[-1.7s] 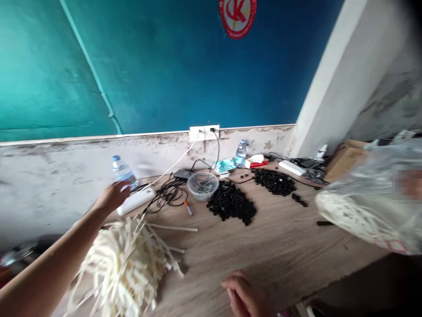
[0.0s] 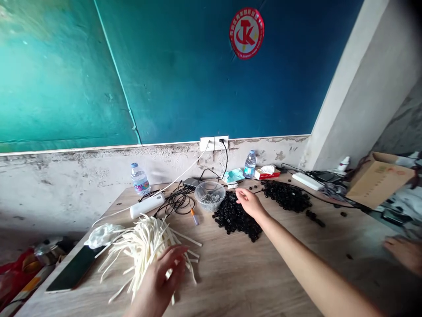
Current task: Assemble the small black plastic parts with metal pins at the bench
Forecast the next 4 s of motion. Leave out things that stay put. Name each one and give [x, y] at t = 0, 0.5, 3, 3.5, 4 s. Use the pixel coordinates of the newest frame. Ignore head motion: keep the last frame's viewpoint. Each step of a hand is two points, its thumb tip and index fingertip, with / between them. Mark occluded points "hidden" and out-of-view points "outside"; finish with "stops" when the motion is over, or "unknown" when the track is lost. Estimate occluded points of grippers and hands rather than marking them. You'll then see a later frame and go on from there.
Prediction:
left hand: [181, 258]/[189, 247] [202, 232]/[209, 228] unknown
right hand: [234, 193]/[233, 192] [226, 181]/[223, 183] unknown

